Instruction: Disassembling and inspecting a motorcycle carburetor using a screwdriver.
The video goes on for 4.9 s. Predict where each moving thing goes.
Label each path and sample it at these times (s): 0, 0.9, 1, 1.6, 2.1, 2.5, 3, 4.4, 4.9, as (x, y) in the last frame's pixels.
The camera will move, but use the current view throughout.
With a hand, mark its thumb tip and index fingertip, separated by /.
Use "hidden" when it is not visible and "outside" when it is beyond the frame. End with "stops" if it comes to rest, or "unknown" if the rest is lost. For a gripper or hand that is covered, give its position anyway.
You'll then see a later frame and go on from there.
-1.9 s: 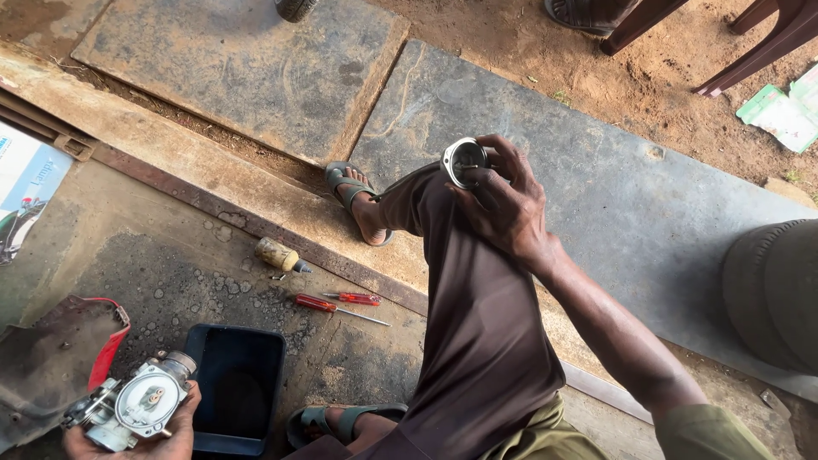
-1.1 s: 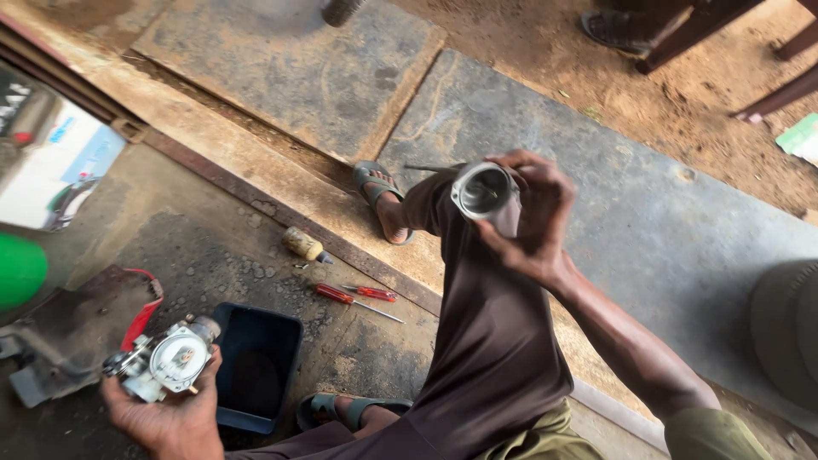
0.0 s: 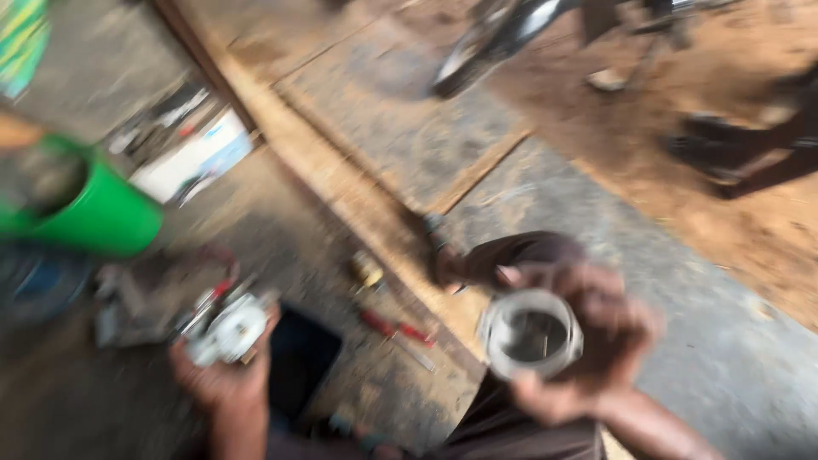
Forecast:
metal carburetor body: (225, 327) (245, 297) (241, 299) (236, 299) (232, 302) (235, 305) (233, 305) (251, 302) (252, 303)
metal float bowl with drain hose: (529, 335) (338, 269) (335, 268) (335, 278) (341, 291) (337, 298) (330, 292) (297, 301) (300, 298)
left hand: (176, 332)/(200, 290) (184, 308)/(194, 286) (172, 307)/(199, 283) (163, 306)/(197, 283) (165, 311)/(190, 286) (165, 311)/(193, 282) (167, 315)/(199, 290) (210, 296)/(243, 277) (221, 297)/(244, 278)
right hand: (506, 389)/(604, 315) (360, 270)/(343, 255) (354, 267)/(336, 253) (357, 295)/(341, 263) (361, 315)/(347, 257) (359, 325)/(343, 268) (351, 318)/(339, 262) (303, 299)/(309, 281) (304, 297)/(310, 279)

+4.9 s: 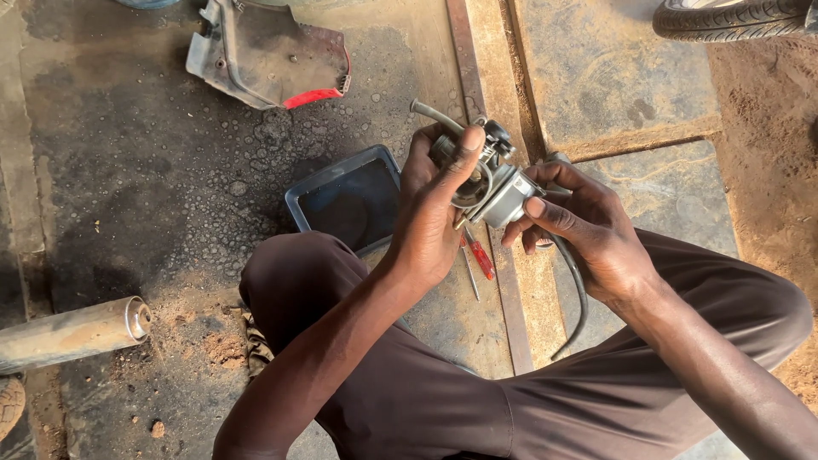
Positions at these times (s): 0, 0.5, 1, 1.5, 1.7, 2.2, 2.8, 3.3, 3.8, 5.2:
metal carburetor body: (470, 169) (486, 175) (486, 172) (465, 172) (458, 185) (474, 175) (518, 180) (531, 182) (517, 177) (549, 196)
metal float bowl with drain hose: (509, 197) (524, 203) (523, 204) (491, 198) (486, 202) (510, 187) (552, 207) (564, 220) (550, 210) (573, 228)
left hand: (466, 142)/(465, 134) (497, 168)/(477, 129) (499, 172)/(478, 133) (463, 142)/(462, 146) (454, 153)/(472, 170) (481, 167)/(472, 173) (515, 209)/(477, 156) (526, 217)/(490, 164) (518, 200)/(486, 167) (540, 215)/(498, 161)
right hand: (532, 203)/(520, 182) (543, 216)/(525, 185) (538, 214)/(521, 181) (511, 191)/(502, 191) (499, 192)/(500, 182) (508, 220)/(513, 162) (527, 240)/(555, 178) (535, 255)/(571, 190) (529, 241)/(560, 184) (553, 263)/(597, 204)

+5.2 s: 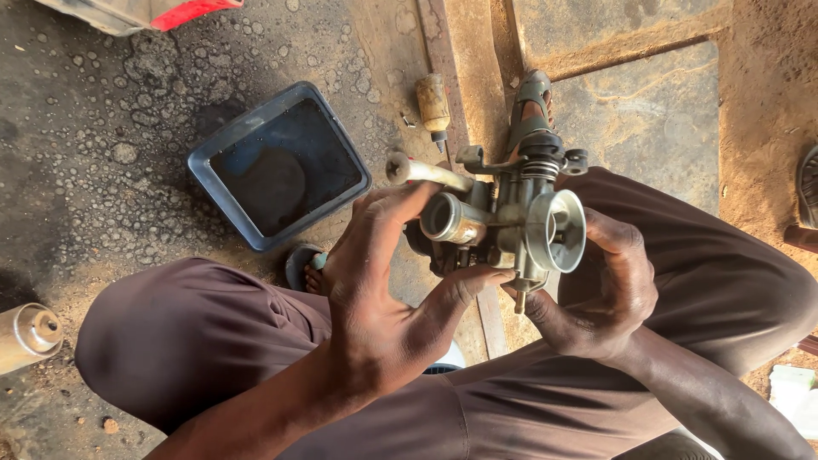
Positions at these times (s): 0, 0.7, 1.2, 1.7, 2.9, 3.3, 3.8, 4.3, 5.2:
metal carburetor body: (511, 220) (514, 221) (509, 220) (505, 213) (439, 151) (422, 147) (384, 95) (297, 38) (319, 85)
metal float bowl with drain hose: (542, 273) (541, 276) (542, 273) (547, 270) (445, 222) (396, 200) (359, 126) (261, 69) (307, 126)
left hand: (493, 274)/(428, 192) (497, 271)/(437, 189) (495, 273)/(429, 189) (500, 272)/(430, 190) (467, 262)/(433, 156) (389, 246)/(417, 175) (345, 156)/(360, 133) (236, 115)/(274, 66) (305, 154)/(312, 101)
right hand: (516, 291)/(579, 218) (521, 293)/(576, 211) (515, 294)/(576, 222) (517, 295)/(566, 220) (514, 336)/(558, 197) (523, 288)/(562, 216) (536, 169)/(550, 143) (431, 127)/(419, 115) (592, 81)/(588, 71)

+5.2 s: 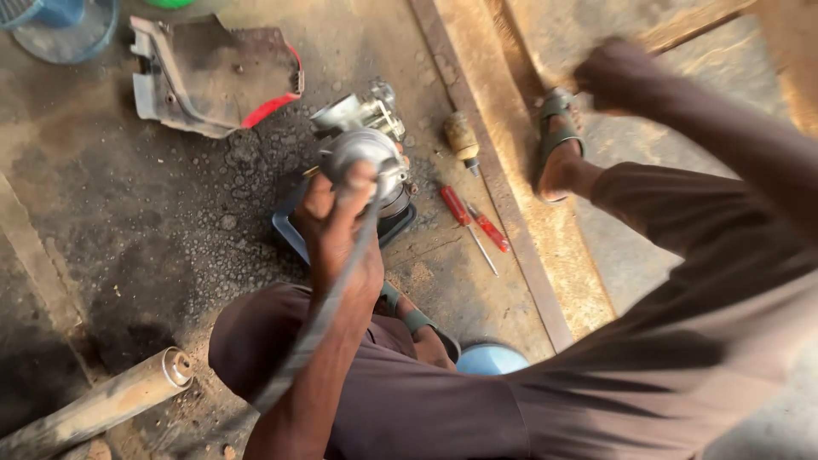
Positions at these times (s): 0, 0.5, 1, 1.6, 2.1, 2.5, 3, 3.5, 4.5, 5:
metal carburetor body: (364, 134) (378, 169) (393, 168) (417, 179) (415, 177) (416, 173) stops
metal float bowl with drain hose: (359, 160) (397, 199) (414, 198) (441, 220) (441, 217) (439, 210) (442, 209) (443, 208) (439, 211) (435, 210)
small metal screw: (575, 89) hidden hidden (530, 221) (470, 208) (452, 205) (453, 206) (453, 201) (451, 203) (445, 203)
left hand: (360, 175)/(361, 146) (419, 217)/(382, 161) (438, 218)/(378, 157) (464, 227)/(385, 162) (468, 227)/(390, 160) (462, 221)/(394, 154) (456, 218)/(397, 148) (456, 214)/(397, 149) (452, 215)/(395, 149) (450, 212)/(394, 147)

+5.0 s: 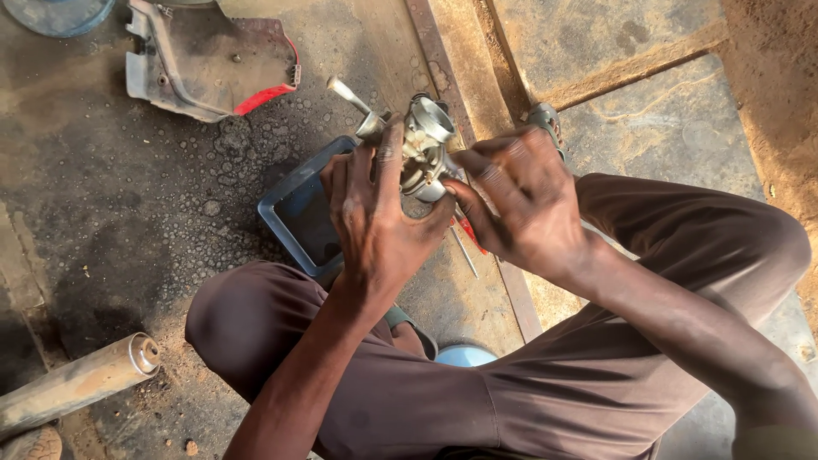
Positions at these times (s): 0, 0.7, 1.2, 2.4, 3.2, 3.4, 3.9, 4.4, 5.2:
left hand: (445, 189)/(397, 117) (442, 186)/(391, 118) (441, 186)/(390, 117) (444, 188)/(394, 118) (446, 186)/(393, 119) (444, 188)/(394, 119) (443, 187)/(397, 119) (443, 189)/(398, 122) (433, 188)/(384, 127)
right hand: (454, 186)/(462, 162) (455, 193)/(456, 170) (451, 189)/(453, 165) (451, 181)/(455, 170) (454, 178)/(457, 170) (448, 186)/(462, 172) (448, 184)/(463, 174) (448, 184)/(460, 174) (433, 184)/(448, 170)

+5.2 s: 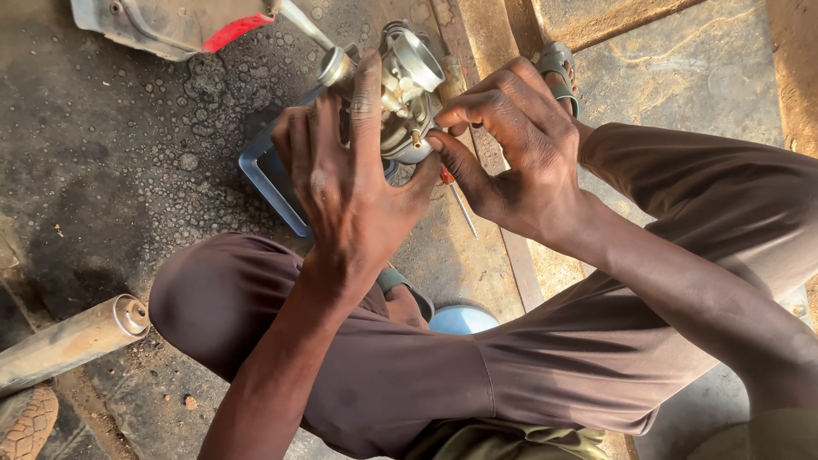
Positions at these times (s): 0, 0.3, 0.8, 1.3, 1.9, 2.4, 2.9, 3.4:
metal carburetor body: (399, 87) (400, 89) (371, 70) (235, 87) (207, 113) (226, 122) (277, 127) (330, 106)
metal float bowl with drain hose: (413, 146) (417, 146) (404, 113) (198, 55) (175, 100) (200, 104) (257, 109) (327, 87)
left hand: (429, 142)/(363, 64) (429, 143)/(365, 64) (434, 125)/(359, 46) (183, 65)/(199, 37) (143, 97)/(175, 89) (163, 98)/(207, 78) (226, 102)/(268, 87) (307, 90)/(329, 78)
right hand: (429, 137)/(446, 120) (430, 131)/(448, 118) (477, 95)/(474, 89) (451, 120)/(450, 112) (436, 103)/(426, 89) (485, 66)/(479, 62) (651, 48)/(666, 31) (412, 123)/(395, 110)

